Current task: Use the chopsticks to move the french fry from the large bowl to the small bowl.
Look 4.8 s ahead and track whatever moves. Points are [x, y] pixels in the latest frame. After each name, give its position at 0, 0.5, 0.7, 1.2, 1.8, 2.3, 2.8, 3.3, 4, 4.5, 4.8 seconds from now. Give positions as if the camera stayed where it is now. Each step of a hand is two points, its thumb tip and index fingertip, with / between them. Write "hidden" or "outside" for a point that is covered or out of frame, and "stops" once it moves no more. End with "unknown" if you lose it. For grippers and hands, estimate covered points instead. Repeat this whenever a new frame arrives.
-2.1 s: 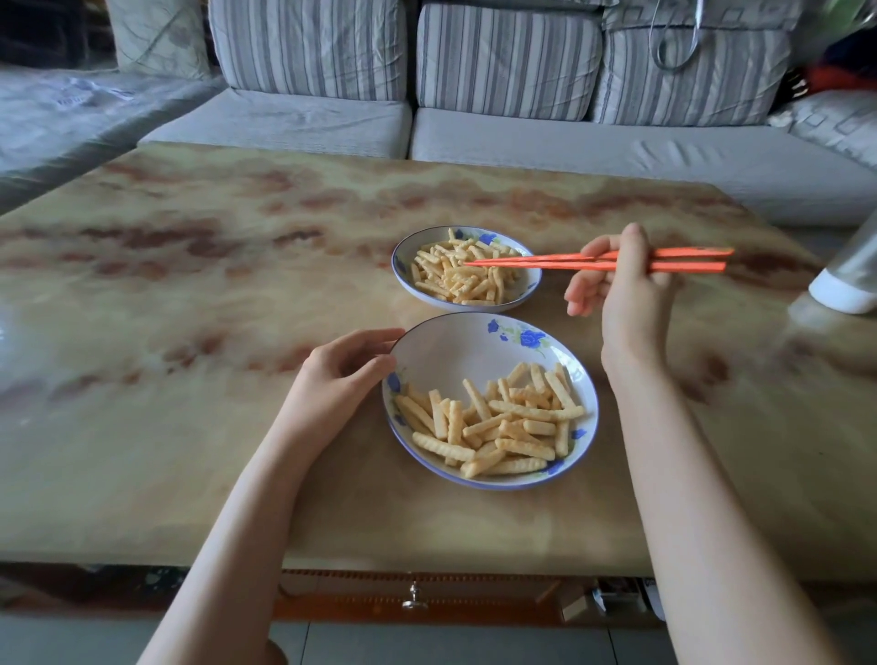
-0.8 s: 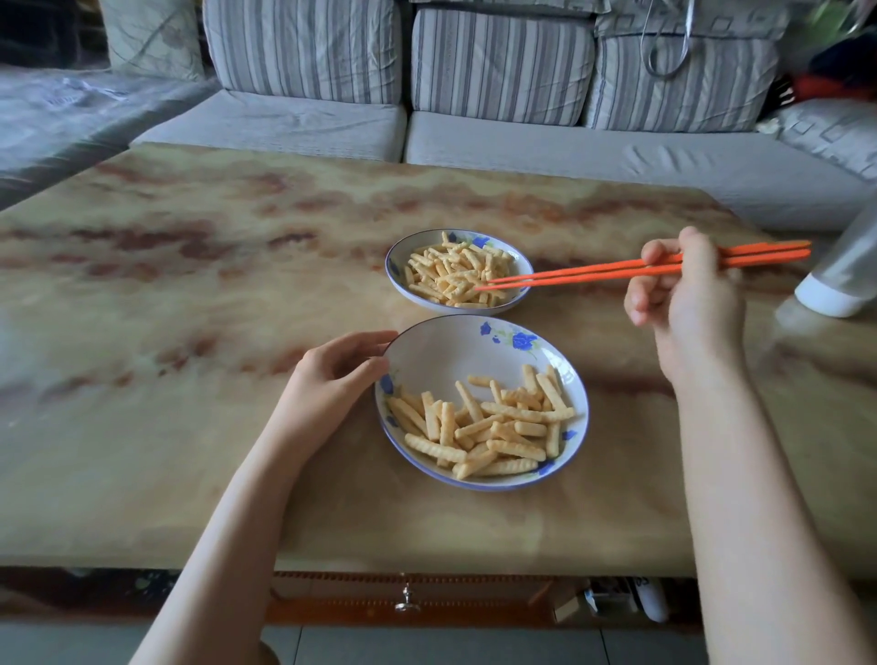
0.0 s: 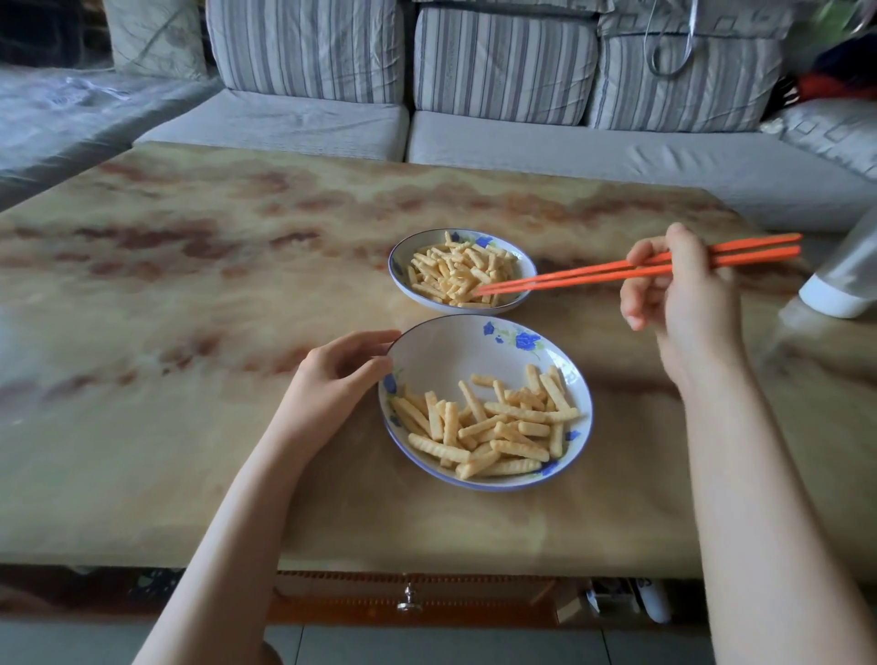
pair of orange chopsticks: [640, 269] [636, 302] [629, 304] [645, 275] [691, 272] [692, 286] [669, 290] [654, 277] [684, 278] [723, 305] [726, 306]
short french fry: [484, 380] [484, 381] [484, 378] [504, 278] hidden hidden hidden hidden hidden hidden hidden
slightly curved french fry: [533, 380] [533, 380] [533, 380] [533, 380] [533, 380] [527, 379] [513, 363] [506, 282] hidden hidden hidden
right hand: [670, 230]/[634, 263] [655, 247]/[632, 292] [650, 247]/[628, 291] [679, 248]/[637, 272] [713, 226]/[678, 266] [700, 229]/[676, 284] [691, 237]/[664, 281] [690, 249]/[649, 272] [708, 231]/[671, 273] [737, 245]/[714, 298] [741, 242]/[718, 299]

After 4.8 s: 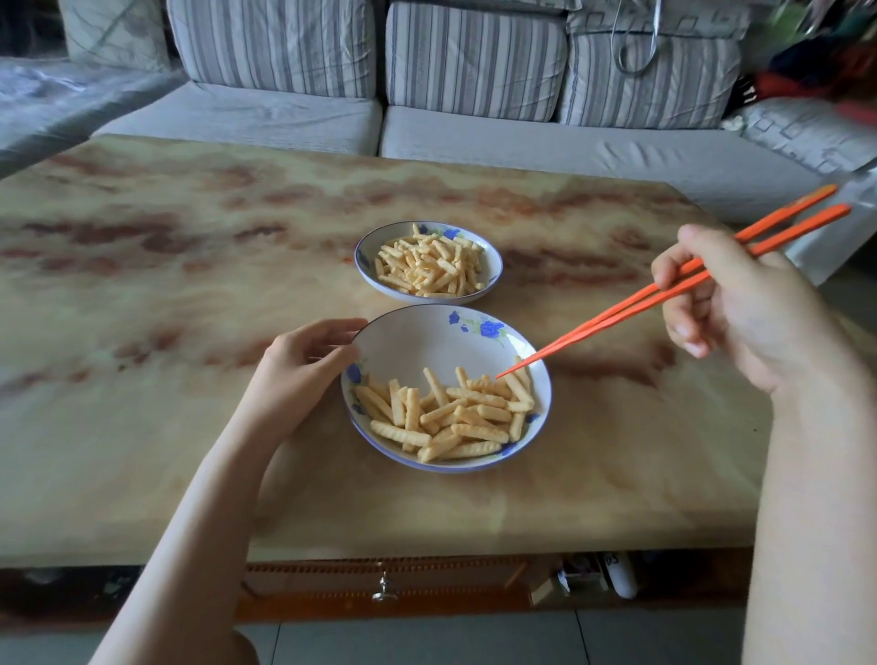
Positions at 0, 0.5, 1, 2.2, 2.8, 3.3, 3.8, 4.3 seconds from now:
pair of orange chopsticks: [670, 288] [664, 291] [638, 264] [644, 274] [639, 285] [635, 248] [562, 264] [571, 252]
long french fry: [519, 389] [504, 372] [480, 276] hidden hidden hidden hidden hidden
pale french fry: hidden hidden [505, 375] [505, 375] [503, 370] [471, 263] [455, 255] hidden
right hand: [682, 227]/[662, 281] [680, 232]/[661, 280] [674, 232]/[643, 257] [654, 221]/[629, 269] [656, 230]/[632, 277] [669, 219]/[638, 241] [594, 240]/[554, 263] [601, 228]/[562, 252]

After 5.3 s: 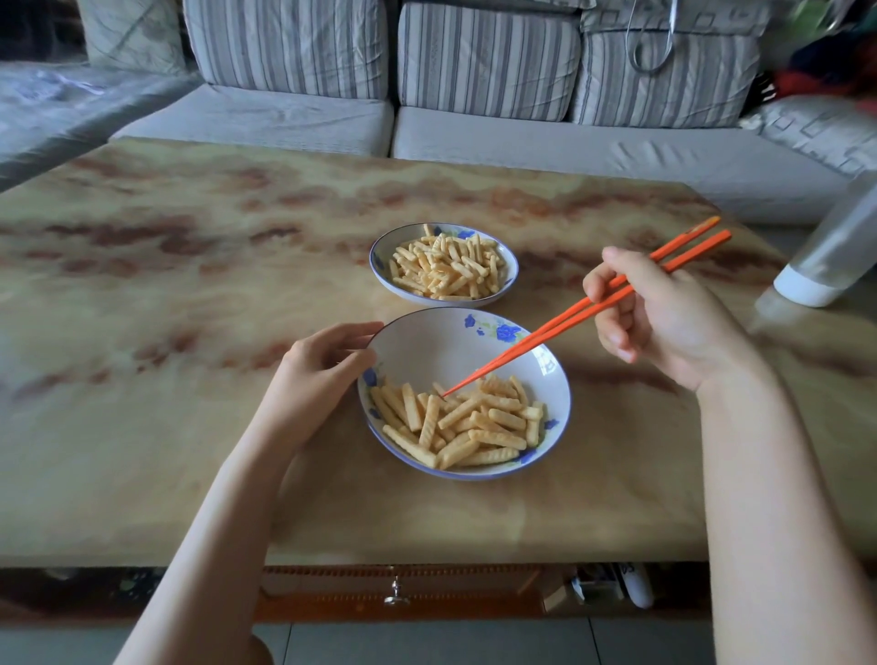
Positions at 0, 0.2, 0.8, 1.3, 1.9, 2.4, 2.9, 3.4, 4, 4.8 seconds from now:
pair of orange chopsticks: [584, 311] [578, 313] [601, 260] [598, 255] [575, 307] [573, 303] [601, 256] [592, 250] [566, 299] [567, 255]
long french fry: [460, 411] [461, 412] [451, 268] [453, 269] hidden hidden hidden hidden hidden hidden
short french fry: hidden hidden hidden hidden hidden [438, 370] [456, 255] hidden hidden hidden
ridged french fry: hidden hidden hidden hidden [458, 406] [426, 376] [427, 357] [427, 357] [423, 361] [443, 255]
right hand: [603, 251]/[593, 297] [596, 252]/[586, 298] [639, 236]/[611, 253] [633, 230]/[591, 253] [593, 246]/[578, 292] [595, 246]/[579, 289] [637, 230]/[610, 250] [627, 222]/[588, 247] [590, 250]/[568, 289] [600, 229]/[561, 251]

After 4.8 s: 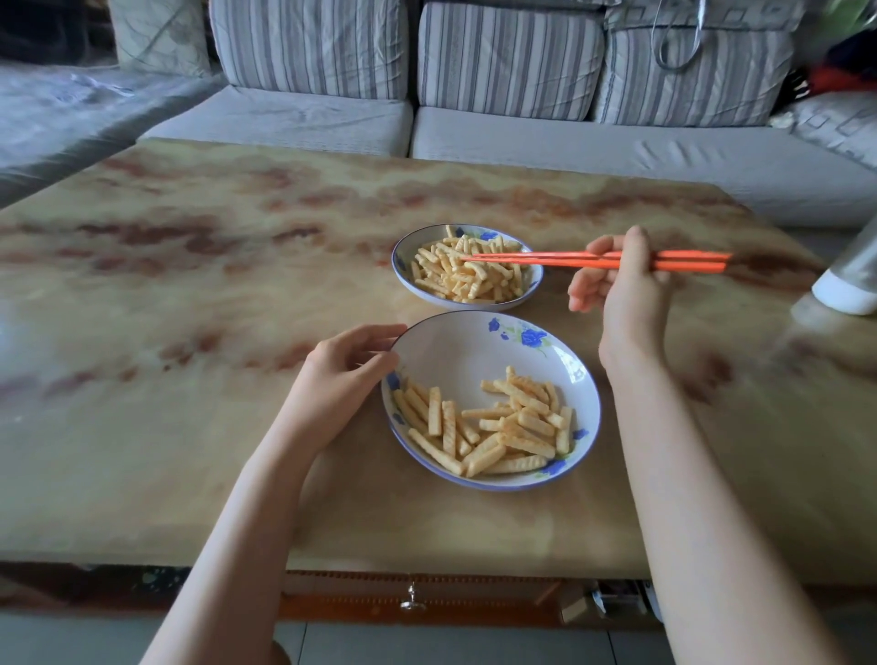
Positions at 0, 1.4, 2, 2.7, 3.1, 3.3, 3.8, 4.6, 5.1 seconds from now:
pair of orange chopsticks: [598, 259] [649, 279] [709, 297] [668, 270] [630, 278] [617, 280] [675, 263] [665, 309] [655, 263]
pale french fry: [529, 387] [529, 387] [535, 385] [507, 278] [509, 273] [502, 272] hidden hidden hidden
long french fry: [522, 398] [522, 398] [522, 398] [522, 398] [522, 398] [522, 398] [522, 398] [524, 393] [501, 272]
right hand: [634, 232]/[592, 255] [667, 220]/[640, 272] [725, 234]/[703, 285] [710, 241]/[681, 262] [660, 251]/[620, 275] [645, 254]/[603, 277] [709, 224]/[674, 257] [684, 246]/[673, 298] [698, 232]/[664, 257]

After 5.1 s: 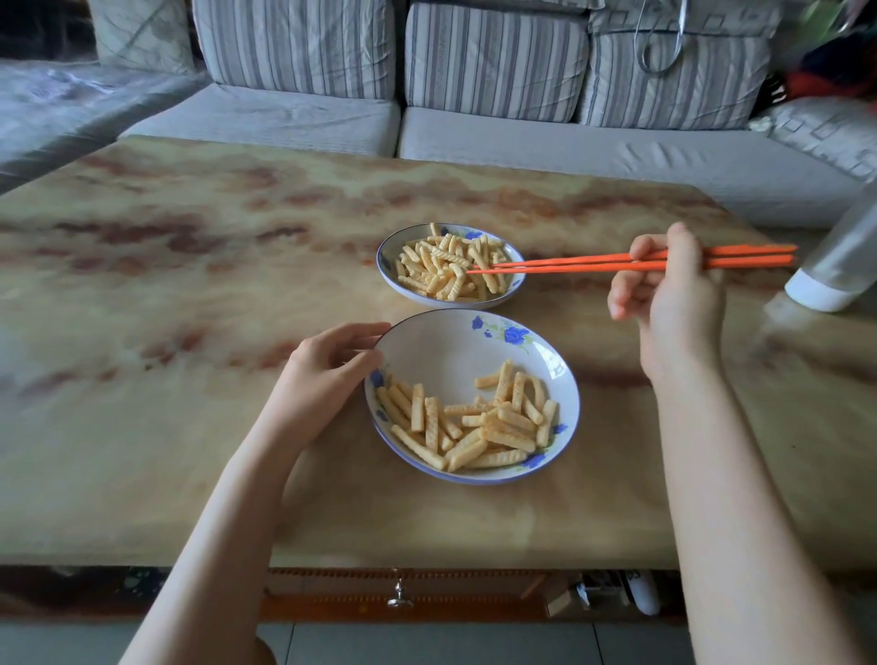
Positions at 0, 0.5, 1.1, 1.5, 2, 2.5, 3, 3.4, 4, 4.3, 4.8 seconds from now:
pair of orange chopsticks: [632, 262] [600, 269] [638, 275] [634, 300] [624, 271] [606, 269] [654, 268] [670, 298] [617, 301] [590, 297] [587, 300]
golden french fry: [489, 380] [489, 380] [489, 380] [496, 382] [480, 304] [475, 259] hidden hidden hidden hidden hidden
pale french fry: [504, 383] [504, 383] [504, 383] [504, 383] [504, 383] [504, 383] [504, 383] [504, 383] [460, 363] [450, 357] [439, 354]
short french fry: hidden hidden hidden hidden hidden hidden hidden hidden [463, 390] [461, 364] [461, 364]
right hand: [672, 232]/[639, 256] [633, 242]/[591, 269] [665, 222]/[636, 266] [650, 241]/[628, 289] [662, 233]/[639, 261] [641, 246]/[600, 266] [689, 223]/[656, 259] [693, 241]/[671, 292] [642, 249]/[616, 291] [617, 247]/[591, 286] [612, 251]/[589, 290]

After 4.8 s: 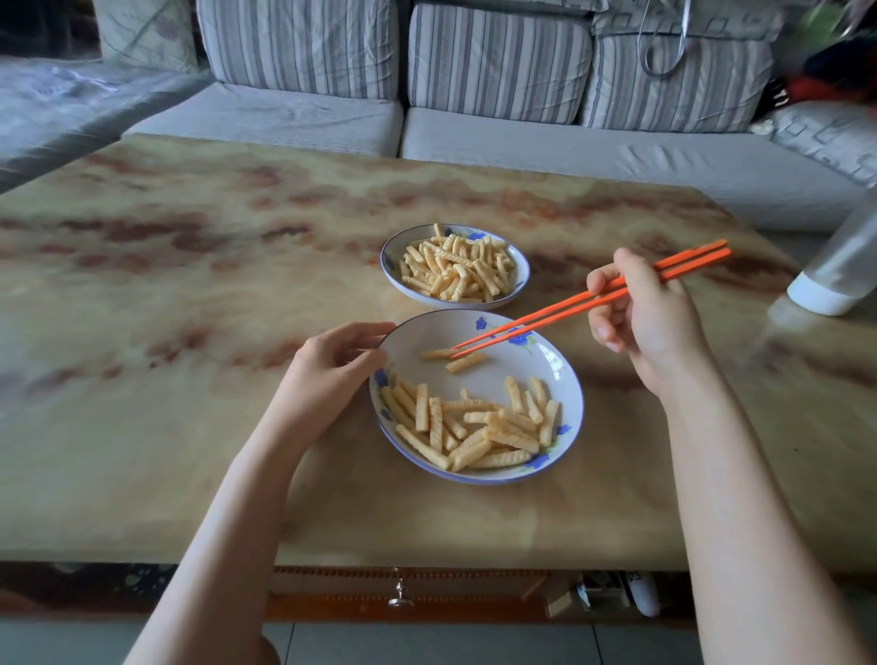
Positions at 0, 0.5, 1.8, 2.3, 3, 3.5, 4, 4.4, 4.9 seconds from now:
pair of orange chopsticks: [591, 302] [626, 276] [593, 307] [620, 271] [627, 268] [675, 295] [656, 309] [654, 273] [606, 268]
pale french fry: [443, 354] [482, 281] hidden hidden hidden hidden hidden hidden hidden
short french fry: [466, 362] [466, 362] [467, 359] [479, 272] hidden hidden hidden hidden hidden
golden french fry: [514, 395] [514, 395] [514, 395] [514, 395] [514, 395] [514, 395] [502, 399] [485, 298] [485, 252]
right hand: [617, 253]/[594, 291] [665, 249]/[639, 270] [622, 259]/[598, 295] [658, 248]/[629, 266] [662, 243]/[626, 267] [695, 234]/[677, 287] [668, 247]/[654, 297] [691, 232]/[665, 264] [636, 243]/[592, 267]

